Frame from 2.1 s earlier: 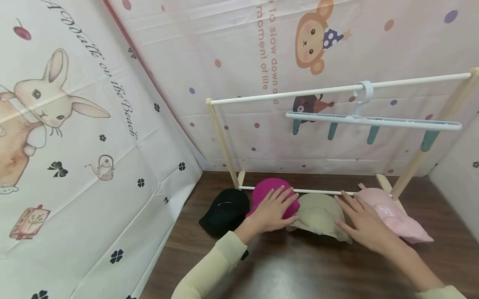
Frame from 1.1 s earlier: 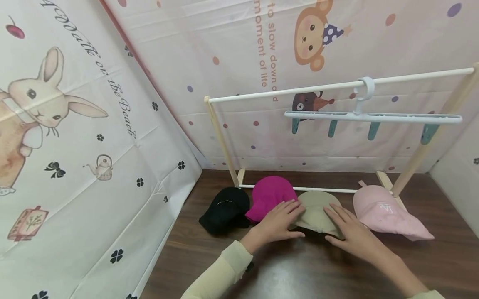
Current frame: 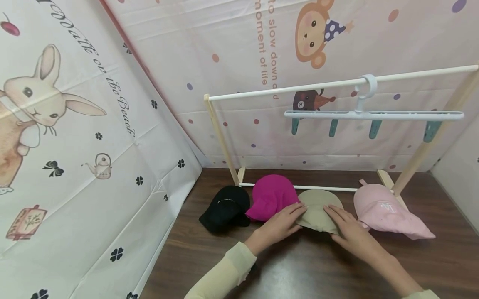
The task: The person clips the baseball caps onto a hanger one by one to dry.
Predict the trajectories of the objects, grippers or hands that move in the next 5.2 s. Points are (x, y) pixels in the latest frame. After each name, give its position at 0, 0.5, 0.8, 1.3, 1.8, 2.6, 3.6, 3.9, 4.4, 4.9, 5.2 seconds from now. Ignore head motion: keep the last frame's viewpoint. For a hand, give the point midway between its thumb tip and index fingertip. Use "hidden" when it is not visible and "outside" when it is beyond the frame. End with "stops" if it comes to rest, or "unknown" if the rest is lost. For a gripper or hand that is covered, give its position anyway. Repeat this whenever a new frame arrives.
beige baseball cap: (319, 210) (319, 210) (319, 209) (319, 208) (318, 206) (323, 205) (325, 199) (325, 197) (329, 192) (330, 190) (331, 186)
left hand: (307, 220) (307, 219) (307, 217) (308, 214) (308, 208) (310, 193) (309, 181) (310, 177) (313, 172) (313, 168) (314, 164)
right hand: (331, 223) (333, 222) (333, 221) (336, 216) (337, 210) (341, 197) (339, 186) (337, 182) (341, 178) (342, 174) (343, 169)

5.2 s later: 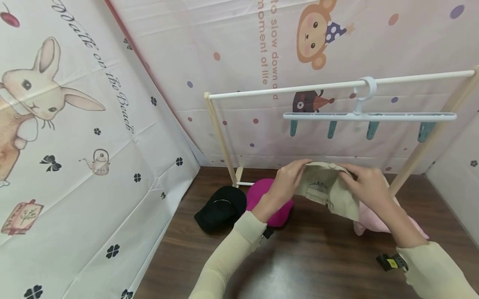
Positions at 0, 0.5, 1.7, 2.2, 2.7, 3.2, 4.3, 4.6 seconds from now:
beige baseball cap: (329, 186) (328, 181) (331, 176) (334, 176) (333, 176) (332, 174) (329, 172) (330, 171)
left hand: (312, 164) (314, 159) (324, 150) (324, 131) (334, 123) (336, 117) (339, 122) (339, 122)
right hand: (341, 170) (344, 163) (352, 152) (356, 152) (357, 153) (355, 153) (352, 147) (353, 145)

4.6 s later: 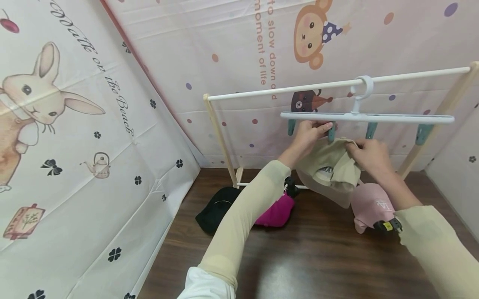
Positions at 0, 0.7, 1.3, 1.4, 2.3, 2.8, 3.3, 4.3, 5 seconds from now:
beige baseball cap: (329, 169) (330, 169) (334, 166) (335, 165) (334, 163) (335, 157) stops
left hand: (337, 121) (336, 121) (338, 123) (338, 123) (329, 135) (318, 143) (312, 158) (297, 191) (289, 206)
right hand: (352, 144) (352, 139) (354, 140) (355, 140) (356, 145) (362, 149) (351, 161) (328, 191) (314, 208)

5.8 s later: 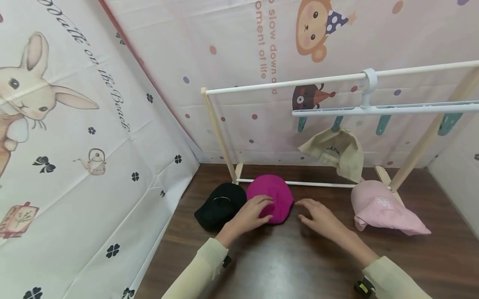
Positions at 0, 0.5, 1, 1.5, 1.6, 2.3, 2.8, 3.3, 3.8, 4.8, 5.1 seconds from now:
left hand: (276, 212) (269, 215) (268, 216) (268, 213) (268, 213) (265, 211) (263, 210) (262, 206) (262, 201) (268, 190) (268, 189)
right hand: (300, 210) (289, 214) (275, 217) (272, 214) (272, 213) (272, 210) (273, 209) (277, 206) (280, 198) (284, 187) (286, 187)

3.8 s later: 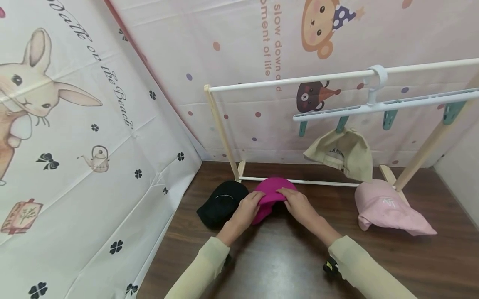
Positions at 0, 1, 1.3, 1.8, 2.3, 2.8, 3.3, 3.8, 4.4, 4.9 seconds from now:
magenta baseball cap: (272, 195) (277, 197) (279, 197) (283, 201) (284, 203) (283, 199) (286, 198) (290, 196) (294, 193) (299, 192)
left hand: (265, 200) (271, 188) (272, 188) (276, 194) (278, 190) (278, 186) (281, 184) (284, 181) (289, 178) (294, 178)
right hand: (283, 197) (287, 186) (289, 185) (292, 190) (290, 196) (289, 191) (294, 189) (298, 185) (302, 183) (306, 182)

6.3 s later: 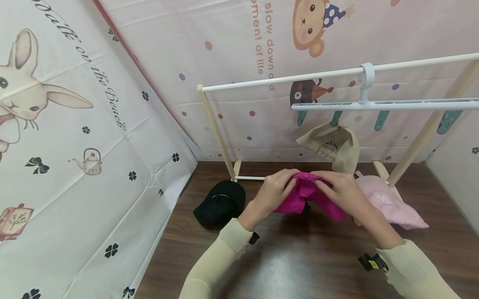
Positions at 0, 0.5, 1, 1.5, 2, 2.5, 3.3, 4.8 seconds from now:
magenta baseball cap: (305, 191) (311, 191) (316, 190) (324, 191) (333, 191) (344, 191) (366, 195) (391, 182)
left hand: (302, 176) (309, 177) (313, 176) (321, 175) (330, 175) (342, 174) (365, 175) (388, 156)
right hand: (316, 180) (323, 180) (328, 179) (334, 178) (346, 180) (359, 179) (382, 182) (409, 162)

